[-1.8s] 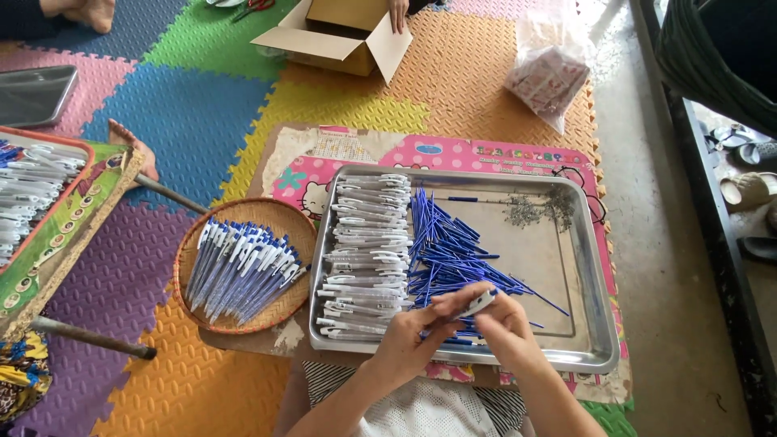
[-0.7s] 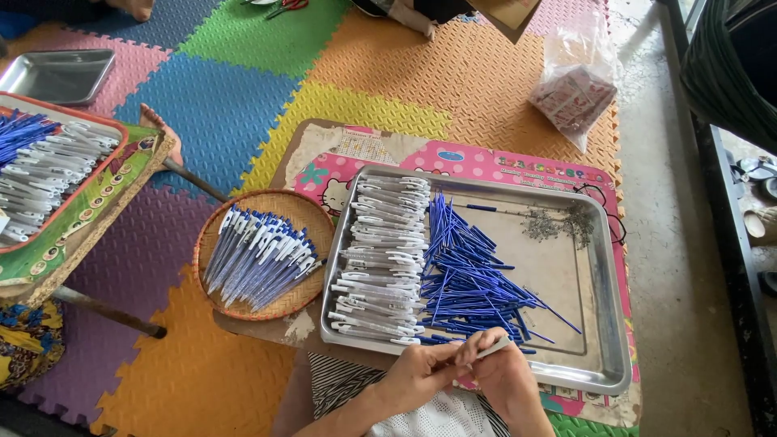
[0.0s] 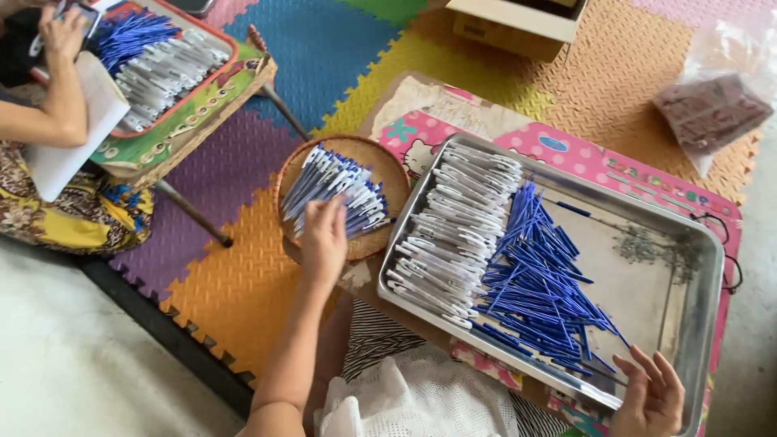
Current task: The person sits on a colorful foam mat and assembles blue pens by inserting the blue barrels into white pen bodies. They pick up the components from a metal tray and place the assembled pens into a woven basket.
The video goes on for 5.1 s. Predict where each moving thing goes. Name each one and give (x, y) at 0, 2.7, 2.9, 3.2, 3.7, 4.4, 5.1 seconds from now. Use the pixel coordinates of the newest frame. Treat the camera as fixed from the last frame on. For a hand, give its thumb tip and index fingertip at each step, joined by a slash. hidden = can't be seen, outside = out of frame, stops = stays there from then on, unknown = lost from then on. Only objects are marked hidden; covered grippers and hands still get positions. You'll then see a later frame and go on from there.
short blue pen plunger: (573, 209) (573, 209) (573, 209) (575, 207) (710, 349) (712, 385) (636, 355)
right hand: (641, 369)/(654, 355) (642, 303)/(650, 285) (610, 244)/(613, 231) (578, 216)/(579, 212) (685, 359)/(694, 354) (683, 390)/(693, 385) (655, 373)/(642, 361)

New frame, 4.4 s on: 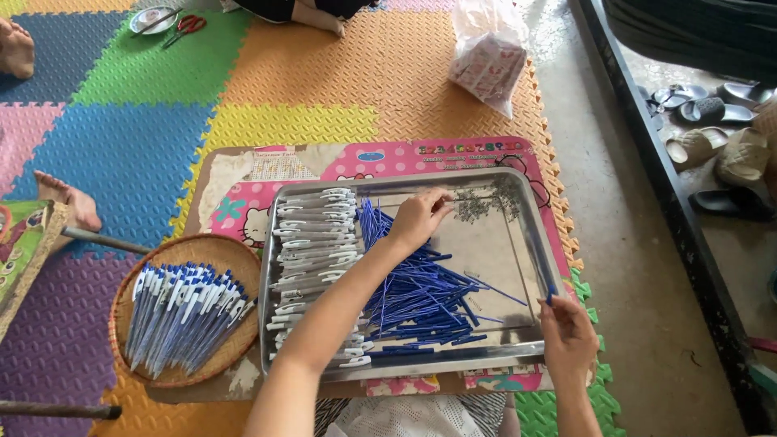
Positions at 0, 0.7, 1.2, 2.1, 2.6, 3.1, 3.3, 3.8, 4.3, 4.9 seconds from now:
short blue pen plunger: (550, 295) (491, 304) (485, 322) hidden hidden hidden hidden hidden hidden hidden
thin blue ink refill: (497, 290) (497, 290) (497, 290) (491, 283) (470, 327) (503, 323) (494, 321) (453, 324) (471, 310) (473, 310)
tiny metal spring: hidden hidden hidden hidden (431, 310) (422, 326) (425, 327) (438, 330) hidden hidden
left hand: (451, 209)/(452, 198) (406, 327)/(407, 325) (420, 364)/(422, 357) (420, 365)/(422, 357) (424, 319)/(426, 312) (417, 333)/(416, 323) (419, 335)/(418, 326) (432, 339)/(434, 325) (331, 276)/(334, 268) (333, 279)/(340, 270)
right hand: (544, 307)/(549, 298) (518, 307)/(507, 302) (490, 330)/(484, 322) (498, 296)/(489, 284) (463, 335)/(457, 323) (513, 324)/(498, 322) (503, 323)/(491, 321) (458, 327)/(442, 326) (480, 310)/(469, 303) (480, 308)/(467, 304)

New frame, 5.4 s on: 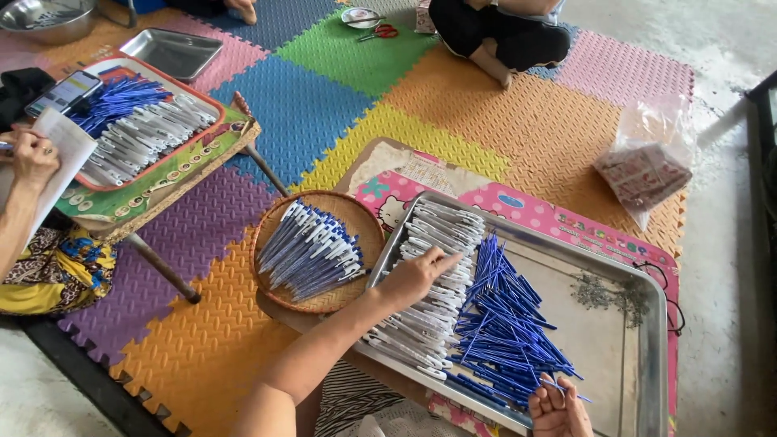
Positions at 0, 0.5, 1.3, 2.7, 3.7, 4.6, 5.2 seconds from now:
thin blue ink refill: (563, 390) (569, 366) (531, 378) hidden hidden hidden hidden
white and clear pen body: hidden (457, 342) (465, 360) (496, 395) (500, 400) (504, 406) (500, 413)
left hand: (427, 267)/(462, 255) (463, 331)/(483, 323) (479, 371)/(490, 361) (480, 400)/(493, 396) (487, 403)/(499, 402) (489, 406)/(502, 408) (487, 415)/(496, 412)
right hand: (571, 388)/(558, 380) (573, 366)/(553, 357) (535, 381)/(520, 372) (525, 392)/(527, 364) (579, 418)/(593, 396) (575, 431)/(574, 416) (646, 408)/(637, 378)

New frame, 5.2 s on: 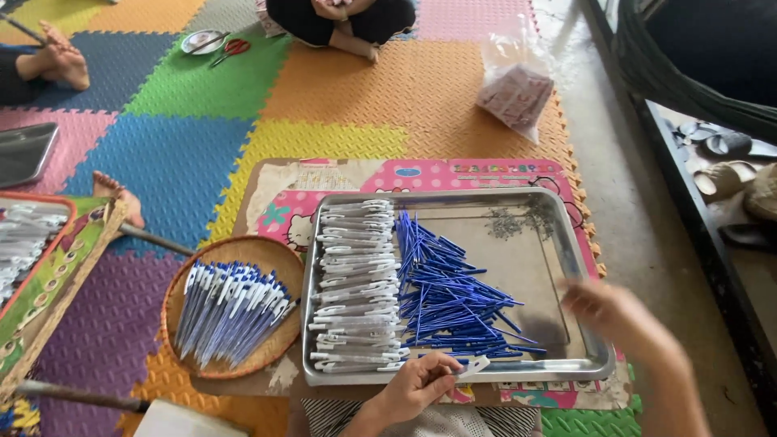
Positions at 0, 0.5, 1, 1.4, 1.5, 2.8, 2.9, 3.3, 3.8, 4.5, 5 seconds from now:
white and clear pen body: (465, 370) (465, 368) (455, 352) (432, 298) (432, 298) (355, 305) (357, 306) (398, 314) (413, 314) (451, 332) (455, 333)
short blue pen plunger: hidden (516, 347) (512, 334) (483, 300) (483, 301) hidden hidden hidden hidden hidden hidden
short blue pen plunger: hidden hidden hidden hidden hidden hidden hidden (441, 342) (454, 339) (485, 282) (486, 288)
left hand: (454, 379)/(462, 371) (455, 377)/(463, 369) (447, 362)/(454, 357) (427, 320)/(435, 302) (434, 321)/(437, 299) (362, 317)/(366, 298) (364, 318)/(368, 298) (408, 334)/(412, 318) (418, 333)/(436, 324) (447, 351)/(470, 341) (451, 354)/(474, 345)
right hand: (578, 303)/(564, 280) (511, 354)/(510, 347) (523, 327)/(516, 320) (501, 296)/(503, 291) (498, 297)/(500, 292) (413, 346)/(409, 323) (415, 348)/(408, 322) (446, 350)/(434, 335) (453, 349)/(450, 328) (496, 272)/(486, 271) (493, 284)/(481, 279)

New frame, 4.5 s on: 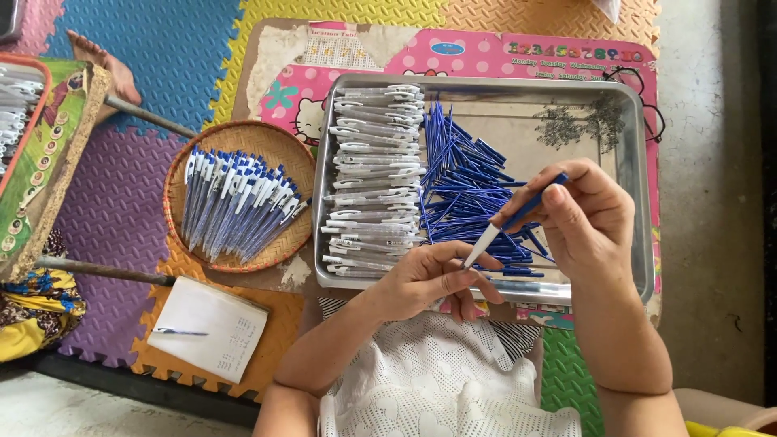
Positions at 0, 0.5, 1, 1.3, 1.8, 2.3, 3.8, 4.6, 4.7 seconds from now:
white and clear pen body: (475, 252) (480, 254) (483, 248) (478, 238) (488, 241) (468, 270) (188, 181) hidden hidden
short blue pen plunger: (533, 202) (534, 210) (518, 213) (507, 204) (508, 220) (500, 253) hidden hidden hidden
left hand: (468, 274)/(496, 265) (472, 278)/(499, 269) (475, 277)/(502, 263) (473, 266)/(500, 253) (475, 270)/(492, 251) (460, 282)/(482, 256) (205, 182)/(187, 167) (377, 266)/(373, 236) (369, 257)/(365, 233)
right hand: (552, 190)/(537, 187) (546, 206)/(529, 197) (512, 215)/(497, 213) (524, 212)/(502, 181) (467, 263)/(470, 189) (505, 257)/(459, 260) (574, 247)/(573, 217) (575, 252)/(575, 240) (571, 260)/(575, 246)

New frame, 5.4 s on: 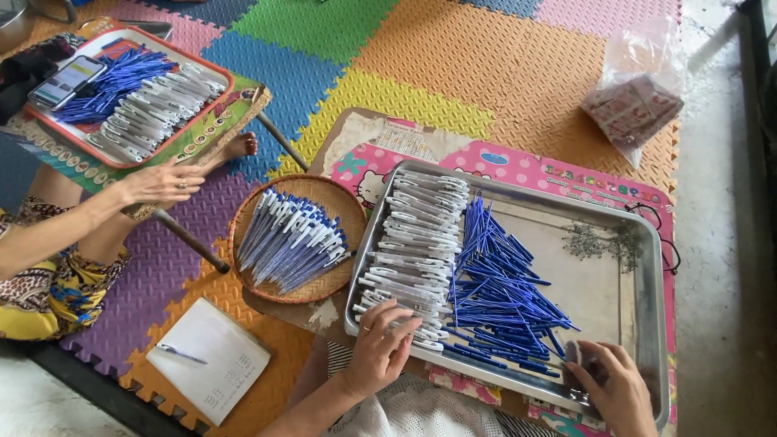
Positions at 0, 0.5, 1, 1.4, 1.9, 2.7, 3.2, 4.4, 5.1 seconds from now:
thin blue ink refill: hidden hidden hidden hidden (587, 364) (636, 374) (649, 388) (659, 333) (610, 319)
tiny metal spring: hidden hidden hidden hidden hidden hidden hidden (560, 288) (541, 301)
left hand: (410, 337)/(419, 320) (466, 314)/(459, 273) (490, 340)/(501, 317) (492, 326)/(511, 291) (500, 219)/(485, 131) (538, 288)/(561, 271) (545, 259)/(560, 259) (545, 297)/(558, 278) (525, 307)/(536, 298)
right hand: (570, 367)/(578, 344) (578, 361)/(576, 356) (561, 368)/(562, 368) (567, 378)/(563, 359) (610, 390)/(597, 375) (639, 383)/(645, 372) (677, 385)/(667, 378) (657, 336)/(659, 324) (609, 323)/(616, 313)

